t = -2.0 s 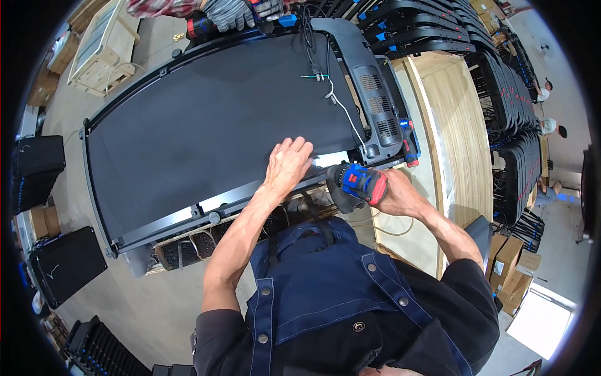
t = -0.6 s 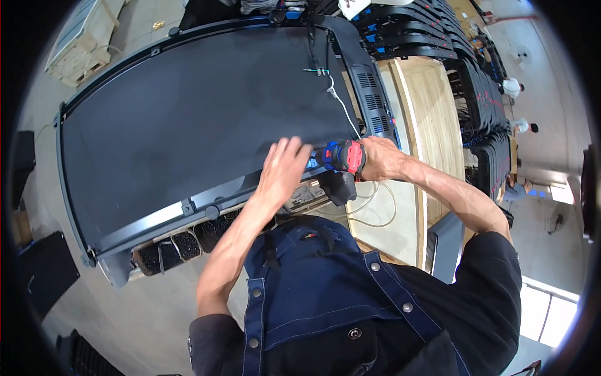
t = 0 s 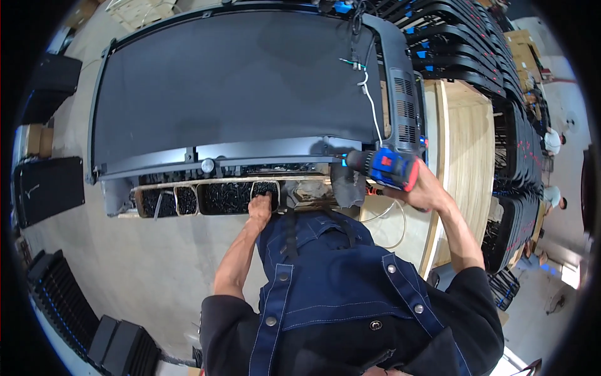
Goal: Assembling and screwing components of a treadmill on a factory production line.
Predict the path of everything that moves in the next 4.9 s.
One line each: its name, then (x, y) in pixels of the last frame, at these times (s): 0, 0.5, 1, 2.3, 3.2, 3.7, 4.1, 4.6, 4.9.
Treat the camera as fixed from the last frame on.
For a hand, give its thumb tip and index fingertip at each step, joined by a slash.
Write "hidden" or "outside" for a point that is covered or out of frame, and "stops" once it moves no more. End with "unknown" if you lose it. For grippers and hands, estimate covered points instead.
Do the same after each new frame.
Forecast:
blue and red cordless drill: (387, 169) (349, 203) (354, 204) (393, 172) (361, 153) (369, 157) (356, 194) (321, 197) (317, 204)
small black screw: hidden (289, 201) (294, 205) (333, 168) hidden hidden hidden hidden hidden
left hand: (267, 202)/(266, 197) (284, 202)/(285, 197) (290, 208)/(289, 202) (330, 173)/(336, 167) (363, 169)/(349, 147) (374, 155)/(376, 143) (254, 166)/(232, 159) (235, 165)/(221, 160) (239, 167)/(225, 156)
right hand: (386, 191)/(386, 170) (349, 229)/(342, 207) (353, 229)/(344, 206) (387, 205)/(380, 186) (382, 173)/(373, 156) (378, 171)/(381, 164) (376, 205)/(355, 180) (322, 210)/(323, 199) (311, 191)/(306, 179)

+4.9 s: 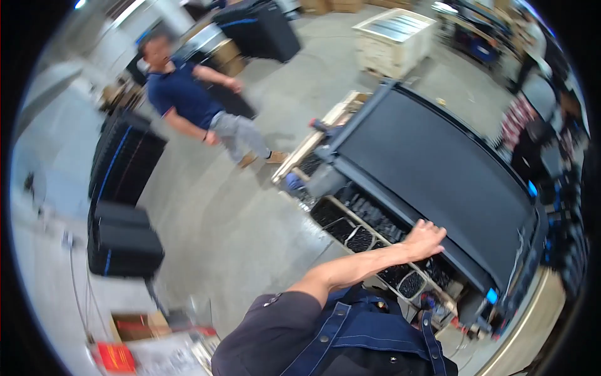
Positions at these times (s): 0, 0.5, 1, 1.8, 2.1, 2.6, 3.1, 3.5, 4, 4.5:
treadmill deck board with black belt: hidden hidden outside outside hidden hidden outside (306, 358) (371, 108) (350, 76)
left hand: (436, 248)/(434, 236) (428, 225)/(421, 214) outside outside outside outside outside (250, 335)/(263, 323) (293, 191)/(295, 189) (305, 173)/(308, 172)
right hand: (424, 296)/(426, 286) outside outside unknown

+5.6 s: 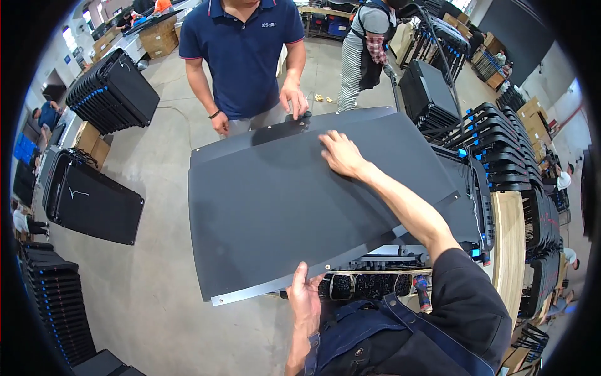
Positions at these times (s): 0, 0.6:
treadmill deck board with black belt: (310, 197) (341, 193)
left hand: (299, 265)/(300, 259) (280, 254)/(287, 252)
right hand: (326, 155)/(324, 143) (422, 208)/(407, 202)

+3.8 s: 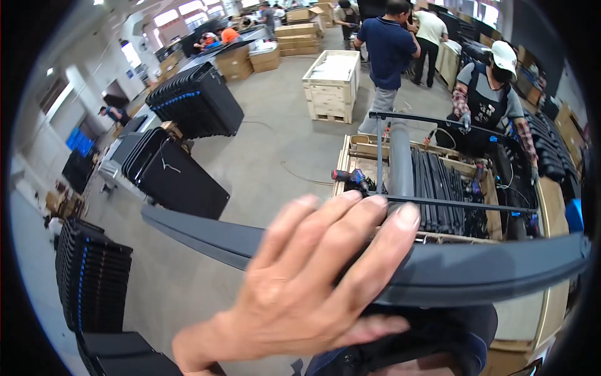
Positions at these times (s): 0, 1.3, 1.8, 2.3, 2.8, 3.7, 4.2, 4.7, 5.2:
assembled black treadmill with motor cover: (413, 268) (183, 173) (167, 157) (217, 182) stops
black metal crossbar: hidden hidden hidden hidden hidden hidden (459, 213) (470, 221) (477, 274)
left hand: (405, 329)/(392, 214) (167, 220)/(173, 219) (152, 207)/(156, 207) (182, 200)/(187, 202) (274, 218)/(277, 223) (409, 285)/(406, 289) (389, 264)/(387, 267) (445, 252)/(441, 257) (474, 244)/(473, 245)
right hand: (453, 244)/(439, 232) (215, 145)/(216, 152) (194, 146)/(195, 152) (247, 190)/(249, 195) (278, 300)/(278, 304) (407, 305)/(404, 308) (448, 235)/(449, 238) (463, 239)/(462, 239) (488, 308)/(480, 311)

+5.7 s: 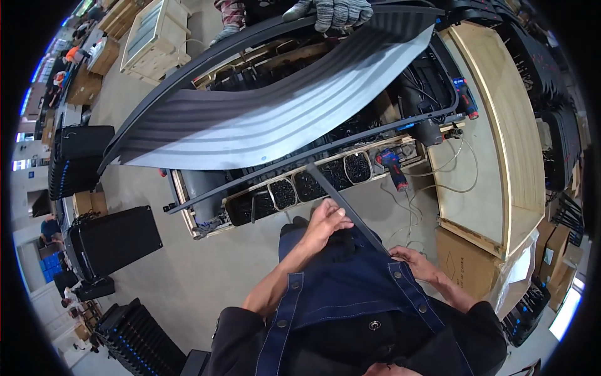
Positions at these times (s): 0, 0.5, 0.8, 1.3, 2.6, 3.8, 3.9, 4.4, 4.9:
treadmill deck board with black belt: (268, 99) (268, 99) (241, 117) (229, 94) (266, 93) (286, 103) (285, 105) (281, 98) (272, 100)
black metal crossbar: (347, 211) (272, 103) (251, 89) (265, 116) hidden hidden hidden hidden hidden
left hand: (344, 207)/(344, 204) (223, 120)/(225, 112) (124, 120)/(156, 106) (154, 120)/(169, 110) (206, 179)/(216, 176) (201, 194)/(211, 184) (199, 193)/(210, 183) (195, 201)/(215, 197) (287, 230)/(289, 237)
right hand: (392, 262)/(386, 253) (299, 144)/(301, 129) (268, 120)/(272, 103) (267, 129)/(271, 109) (426, 82)/(418, 88) (418, 102)/(422, 114) (416, 101)/(419, 111) (463, 144)/(462, 142) (448, 142)/(455, 140)

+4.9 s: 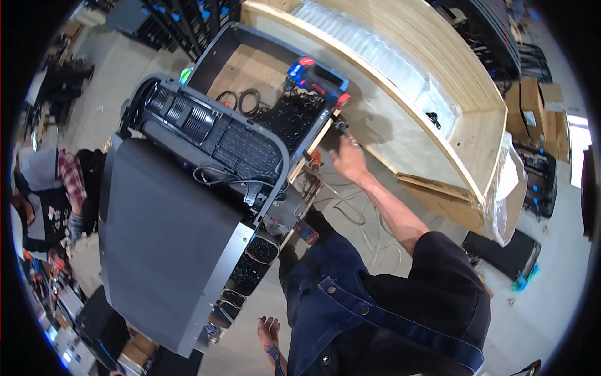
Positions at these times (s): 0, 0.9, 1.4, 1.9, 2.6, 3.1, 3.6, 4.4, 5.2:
black pneumatic screwdriver with hose: (341, 128) (440, 135) (357, 284) (270, 300) (242, 298) (206, 316) (174, 328) (198, 283) (213, 280)
L-shaped metal wrench: (223, 315) (223, 315) (223, 315) (223, 315) (223, 315) (223, 315) (223, 315) (223, 315) (260, 328)
small black screw: hidden hidden hidden hidden (240, 334) (213, 324) hidden hidden hidden
left hand: (257, 320)/(264, 318) (234, 307)/(232, 305) (245, 296)/(241, 296) (234, 314)/(237, 308) (241, 336)/(239, 332) (210, 328)/(213, 321) (200, 317)/(212, 310) (213, 317)/(214, 312) (252, 325)/(248, 318)
right hand: (334, 154)/(343, 140) (456, 133)/(442, 123) (351, 294)/(349, 285) (249, 331)/(237, 305) (219, 314)/(210, 297) (193, 348)/(177, 335) (181, 353)/(167, 351) (209, 327)/(193, 316) (249, 289)/(247, 285)

